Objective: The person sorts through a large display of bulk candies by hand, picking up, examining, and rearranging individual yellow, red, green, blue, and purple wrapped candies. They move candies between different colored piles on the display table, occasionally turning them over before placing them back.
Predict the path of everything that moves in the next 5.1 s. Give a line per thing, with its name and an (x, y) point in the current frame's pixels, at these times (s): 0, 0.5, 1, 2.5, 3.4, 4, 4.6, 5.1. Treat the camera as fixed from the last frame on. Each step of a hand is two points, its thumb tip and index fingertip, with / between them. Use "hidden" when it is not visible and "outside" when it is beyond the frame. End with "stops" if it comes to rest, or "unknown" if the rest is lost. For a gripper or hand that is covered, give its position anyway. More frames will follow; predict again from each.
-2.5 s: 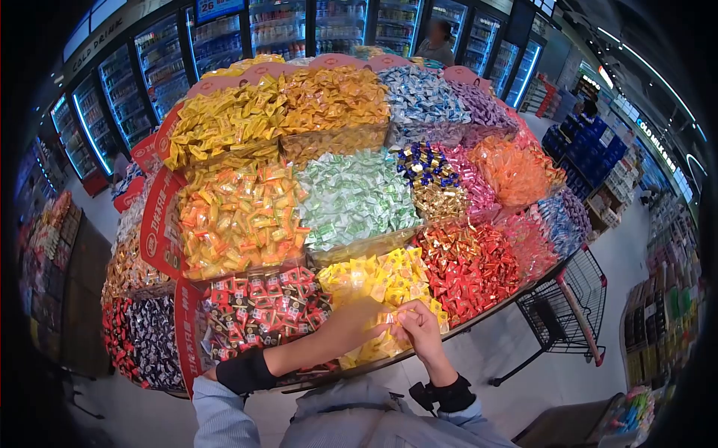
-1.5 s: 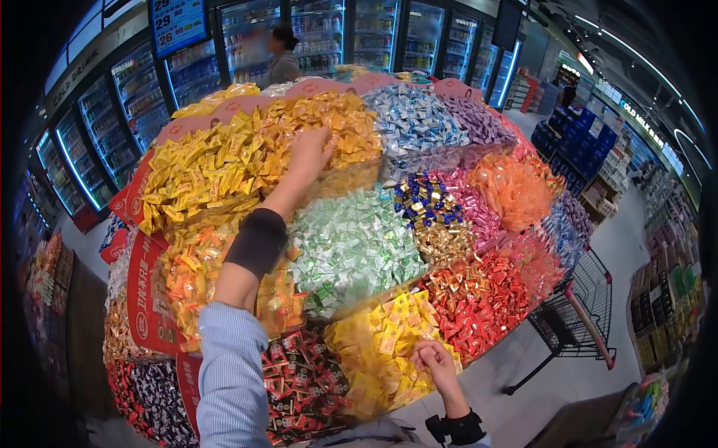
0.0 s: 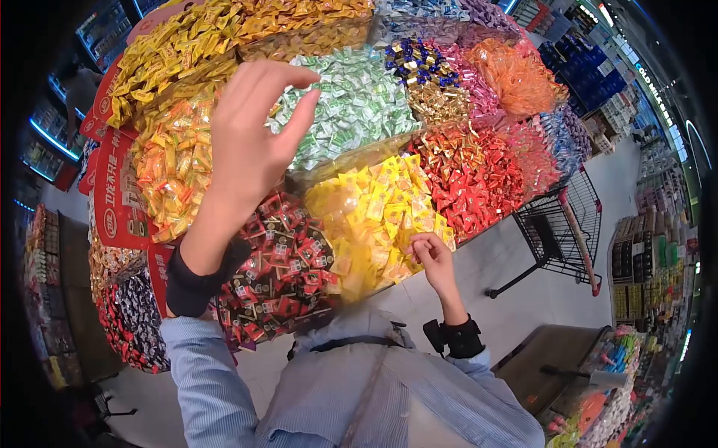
yellow wrapped candy: hidden hidden hidden (385, 241) (381, 243) (349, 250) (334, 183) hidden
left hand: (312, 94)/(310, 78) (317, 188)/(317, 177) (330, 196)/(333, 189) (369, 255)/(375, 229) (384, 221)/(375, 226) (339, 256)/(342, 245) (330, 210)/(336, 197) (355, 190)/(366, 184)
right hand: (416, 241)/(411, 239) (419, 254)/(412, 251) (421, 257)/(415, 255) (390, 249)/(387, 249) (379, 258)/(375, 255) (376, 273)/(374, 274) (402, 258)/(396, 259) (402, 255)/(396, 257)

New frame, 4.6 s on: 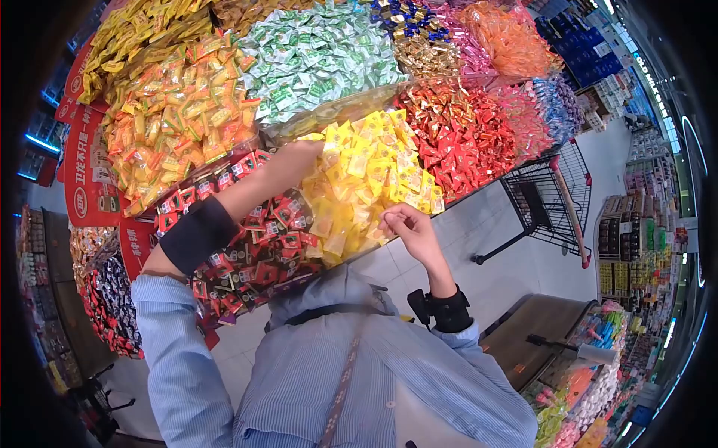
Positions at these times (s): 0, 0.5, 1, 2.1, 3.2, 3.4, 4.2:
golden-orange wrapped candy: hidden hidden hidden (387, 197) (384, 181) (372, 172) hidden
left hand: (309, 166)/(315, 153) (335, 144)/(347, 138) (337, 140)/(343, 135) (349, 206)/(370, 208) (370, 172)/(370, 165) (373, 178)/(377, 155) outside
right hand: (387, 216)/(381, 218) (388, 213)/(381, 215) (392, 215)/(386, 216) (402, 199)/(392, 187) (391, 187)/(402, 188) (384, 183)/(393, 183) (396, 150)/(389, 150)

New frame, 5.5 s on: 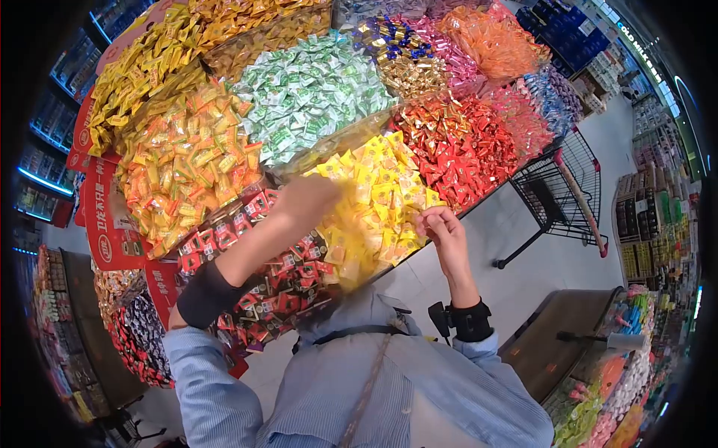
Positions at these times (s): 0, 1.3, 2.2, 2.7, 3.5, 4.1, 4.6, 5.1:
golden-orange wrapped candy: hidden (391, 228) (375, 201) (368, 197) (372, 201) (279, 16) hidden hidden
left hand: (330, 203)/(333, 197) (381, 243)/(386, 225) (360, 195)/(367, 200) (347, 192)/(355, 189) (360, 214)/(365, 188) (273, 23)/(267, 13) outside outside
right hand: (431, 216)/(425, 215) (397, 233)/(396, 217) (388, 201)/(389, 197) (382, 196)/(380, 194) (382, 199)/(381, 196) (397, 186)/(391, 182) (404, 170)/(398, 169) (410, 173)/(404, 171)

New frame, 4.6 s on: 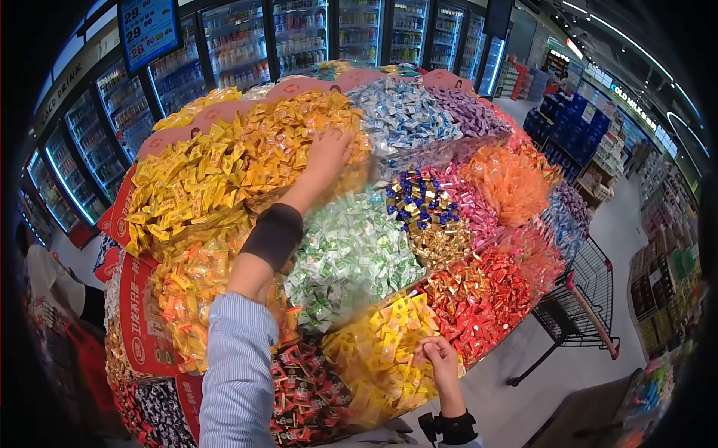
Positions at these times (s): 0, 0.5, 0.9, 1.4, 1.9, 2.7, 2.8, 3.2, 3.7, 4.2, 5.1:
left hand: (350, 148)/(346, 142) (355, 140)/(346, 134) (328, 316)/(321, 311) (344, 378)/(342, 372) (350, 383)/(355, 370) (392, 413)/(396, 392) (394, 413)/(405, 397) (393, 394)/(395, 382) (399, 388)/(396, 389) (397, 388)/(396, 389) (392, 387)/(390, 382)
right hand: (426, 344)/(421, 341) (431, 346)/(426, 344) (439, 368)/(434, 366) (448, 380)/(442, 378) (444, 385)/(438, 383) (407, 398)/(401, 392) (406, 401)/(400, 394) (411, 395)/(417, 388) (418, 388)/(422, 388) (416, 387)/(418, 386) (410, 384)/(412, 385)

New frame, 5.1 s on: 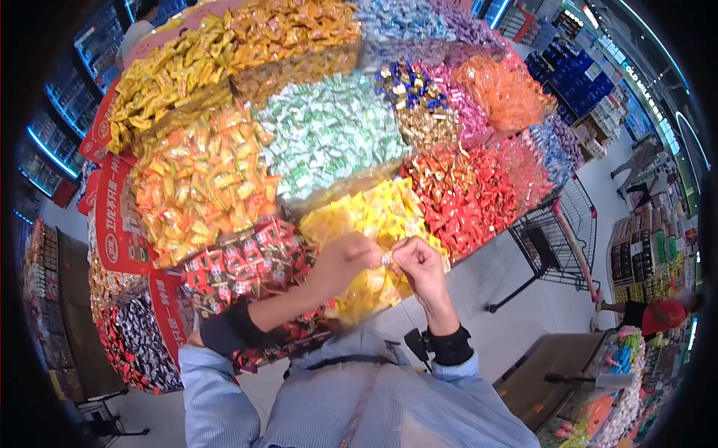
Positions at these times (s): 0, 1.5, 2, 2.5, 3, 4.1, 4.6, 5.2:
orange-edged wrapped candy: hidden hidden hidden hidden (274, 181) (364, 243) (341, 257) (246, 168)
left hand: (376, 257)/(374, 254) (328, 26)/(326, 20) (325, 80)/(318, 72) (356, 306)/(350, 304) (270, 183)/(267, 176) (363, 241)/(363, 233) (346, 267)/(341, 248) (246, 178)/(246, 161)
right hand: (396, 255)/(398, 256) (411, 221)/(405, 224) (422, 242)/(416, 243) (420, 271)/(414, 274) (426, 280)/(420, 281) (369, 279)/(364, 269) (351, 284)/(352, 283) (364, 271)/(360, 270)

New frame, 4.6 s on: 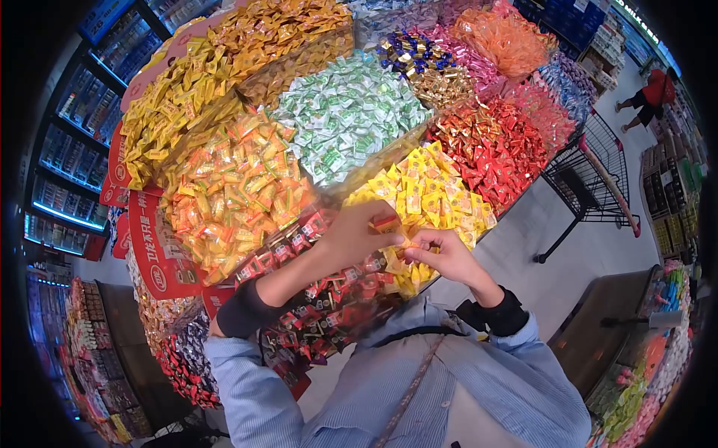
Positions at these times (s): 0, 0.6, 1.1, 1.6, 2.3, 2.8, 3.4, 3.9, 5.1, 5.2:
orange-edged wrapped candy: (392, 230) (276, 167) hidden hidden hidden hidden hidden hidden hidden hidden
golden-orange wrapped candy: hidden hidden hidden (320, 66) (434, 194) (442, 229) (437, 201) (336, 26) hidden hidden
left hand: (399, 237)/(390, 220) (279, 176)/(274, 160) (273, 99)/(273, 88) (318, 73)/(315, 65) (417, 204)/(421, 187) (411, 248)/(430, 249) (415, 218)/(431, 203) (326, 35)/(322, 26) (386, 13)/outside (408, 87)/(411, 67)
right hand: (407, 254)/(407, 253) (416, 238)/(412, 238) (423, 229)/(417, 229) (439, 207)/(433, 208) (447, 200)/(439, 196) (447, 242)/(447, 205) (442, 219)/(441, 189) (441, 197)/(436, 182) (484, 212)/(480, 206) (483, 218)/(481, 213)

